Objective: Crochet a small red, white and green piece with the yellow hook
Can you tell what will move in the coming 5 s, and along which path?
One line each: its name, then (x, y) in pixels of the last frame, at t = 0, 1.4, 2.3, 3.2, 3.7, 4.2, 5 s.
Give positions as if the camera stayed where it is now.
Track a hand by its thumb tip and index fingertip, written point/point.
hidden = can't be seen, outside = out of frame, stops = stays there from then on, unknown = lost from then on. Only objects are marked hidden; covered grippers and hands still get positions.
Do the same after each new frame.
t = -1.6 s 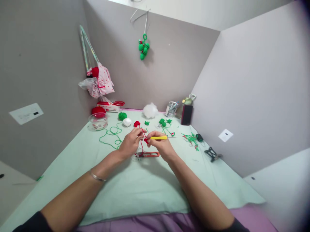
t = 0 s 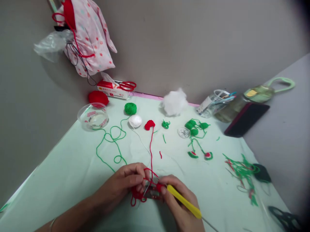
yellow crochet hook: (184, 201) outside (147, 178) (140, 179) (139, 182) (143, 177) (148, 171)
small red crochet piece: (159, 188) (184, 210) (156, 169) (153, 166) (155, 166) (156, 168) (158, 172)
loose red yarn strand: (138, 195) (116, 204) (139, 202) stops
left hand: (146, 176)/(140, 184) (130, 179)/(130, 177) (157, 177)/(152, 173) (154, 166)/(154, 168) (162, 171)/(155, 171) (161, 175)/(157, 171) (160, 174)/(158, 174)
right hand: (159, 186)/(157, 188) (178, 211)/(179, 212) (167, 174)/(163, 168) (165, 167)/(165, 173) (158, 179)/(152, 179) (164, 174)/(154, 168) (159, 171)/(161, 172)

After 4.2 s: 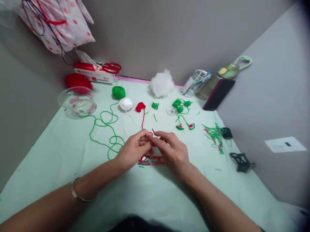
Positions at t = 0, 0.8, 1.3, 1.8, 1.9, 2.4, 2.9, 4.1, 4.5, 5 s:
yellow crochet hook: (141, 147) (145, 142) (145, 142) (141, 153) (142, 151) (141, 151) (140, 151) (133, 152) (133, 146) (131, 142)
small red crochet piece: (151, 138) (153, 141) (154, 141) (154, 138) (154, 138) (153, 137) (151, 139) (146, 137) (143, 131) (140, 126)
orange thread snips: (154, 160) (154, 160) (154, 160) (154, 160) (154, 160) (154, 160) (154, 160) (154, 160) (154, 161) (174, 140)
left hand: (156, 142)/(152, 141) (155, 142)/(153, 142) (153, 141)/(153, 142) (156, 137)/(152, 140) (157, 136)/(153, 141) (155, 137)/(153, 141) (152, 136)/(151, 135) (152, 134)/(148, 135) (147, 129)/(142, 130) (142, 125)/(139, 125)
right hand: (159, 142)/(150, 138) (154, 139)/(156, 141) (153, 139)/(156, 141) (156, 141)/(155, 141) (157, 140)/(156, 141) (157, 141)/(154, 143) (154, 142)/(157, 143) (166, 136)/(166, 139) (156, 166)/(154, 159) (171, 138)/(167, 144)

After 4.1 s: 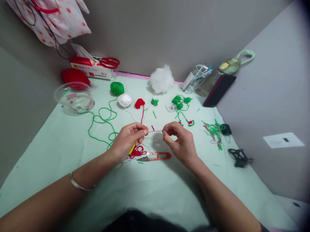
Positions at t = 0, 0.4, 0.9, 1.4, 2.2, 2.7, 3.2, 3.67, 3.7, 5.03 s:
yellow crochet hook: (132, 148) (132, 142) (130, 138) (137, 148) (139, 150) (139, 146) (143, 160) (178, 195) (179, 198) (231, 207)
small red crochet piece: (146, 133) (142, 127) (139, 122) (148, 131) (150, 134) (146, 131) (148, 141) (167, 175) (169, 178) (200, 197)
orange thread snips: (155, 157) (153, 157) (173, 136) (158, 134) (158, 135) (167, 127) (172, 132) stops
loose red yarn strand: (138, 151) (138, 151) (138, 151) (138, 151) (138, 151) (138, 151) (138, 151) outside outside (103, 216)
left hand: (152, 130)/(147, 132) (146, 126)/(142, 126) (142, 121)/(139, 121) (151, 128)/(146, 129) (154, 132)/(149, 132) (148, 129)/(146, 125) (152, 139)/(153, 137) (172, 192)/(179, 192) (175, 202)/(183, 197) outside/(81, 183)
right hand: (165, 132)/(165, 135) (155, 162)/(153, 155) (171, 134)/(167, 141) (156, 134)/(159, 144) (155, 136)/(155, 143) (162, 136)/(159, 129) (150, 153)/(141, 152) (172, 181)/(156, 175) (175, 182)/(159, 178) (221, 207)/(204, 182)

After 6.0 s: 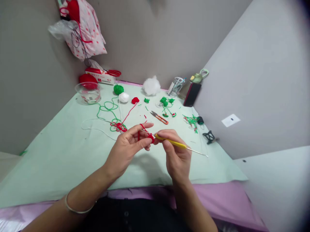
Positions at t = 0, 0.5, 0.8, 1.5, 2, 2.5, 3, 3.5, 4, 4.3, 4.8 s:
yellow crochet hook: (172, 142) (166, 141) (167, 143) (174, 149) (175, 141) (145, 108) (158, 125) (164, 126) (165, 131) (165, 137) (167, 141)
small red crochet piece: (151, 138) (149, 139) (150, 140) (155, 150) (164, 155) (136, 116) (154, 136) (159, 138) (161, 141) (160, 149) (156, 152)
loose red yarn strand: (121, 128) (122, 130) (124, 131) (123, 132) (126, 134) (126, 134) (126, 134) (142, 140) (135, 130) stops
white yarn scrap: (96, 129) (96, 129) (96, 129) (96, 129) (111, 124) (126, 101) (94, 86) hidden hidden hidden hidden
left hand: (155, 138)/(154, 125) (153, 139)/(151, 128) (150, 138)/(150, 128) (153, 150)/(154, 137) (126, 109)/(122, 110) (128, 95)/(126, 95) (99, 80)/(98, 83) (154, 128)/(152, 130) (141, 118)/(139, 114) (152, 119)/(158, 121) (153, 128)/(154, 128)
right hand: (163, 140)/(158, 135) (151, 139)/(154, 137) (155, 139)/(152, 136) (155, 147)/(154, 145) (163, 149)/(162, 148) (133, 112)/(134, 112) (151, 133)/(150, 132) (157, 133)/(155, 134) (159, 136)/(157, 137) (158, 144)/(156, 145) (156, 147)/(155, 146)

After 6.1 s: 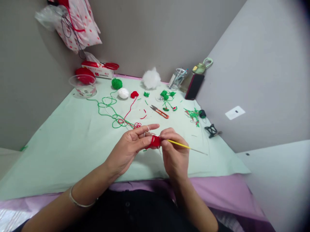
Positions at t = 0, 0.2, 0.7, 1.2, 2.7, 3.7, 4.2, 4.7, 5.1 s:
yellow crochet hook: (178, 144) (178, 139) (178, 142) (188, 139) (191, 143) (175, 164) (180, 150) (183, 140) (183, 134)
left hand: (157, 136)/(159, 125) (157, 137)/(158, 125) (156, 134)/(159, 123) (155, 136)/(157, 125) (157, 136)/(155, 135) (159, 137)/(158, 131) (159, 135)/(158, 125) (160, 137)/(159, 126) (160, 141)/(160, 129)
right hand: (162, 140)/(161, 138) (170, 137)/(163, 137) (167, 137)/(163, 133) (179, 135)/(169, 136) (174, 136)/(167, 135) (162, 145)/(157, 139) (162, 142)/(156, 136) (169, 136)/(164, 134) (175, 131)/(169, 133)

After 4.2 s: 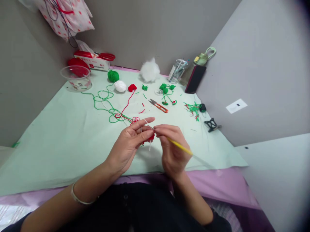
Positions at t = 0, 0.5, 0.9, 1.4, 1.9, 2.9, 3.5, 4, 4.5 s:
yellow crochet hook: (178, 145) (182, 134) (182, 128) (193, 132) (195, 143) (186, 137) (182, 133) (185, 132) (185, 143)
small red crochet piece: (151, 136) (153, 138) (154, 136) (152, 136) (151, 135) (161, 138) (163, 144) (163, 139) (159, 138)
left hand: (156, 129)/(155, 119) (157, 131)/(157, 120) (158, 136)/(158, 123) (155, 136)/(158, 124) (156, 137)/(157, 124) (154, 132)/(160, 122) (152, 134)/(156, 126) (153, 135)/(159, 124) (155, 139)/(158, 125)
right hand: (159, 136)/(152, 131) (167, 130)/(162, 128) (174, 125)/(166, 127) (178, 131)/(169, 133) (174, 138)/(164, 137) (169, 133)/(163, 133) (170, 135)/(163, 139) (172, 132)/(165, 135) (167, 136)/(160, 135)

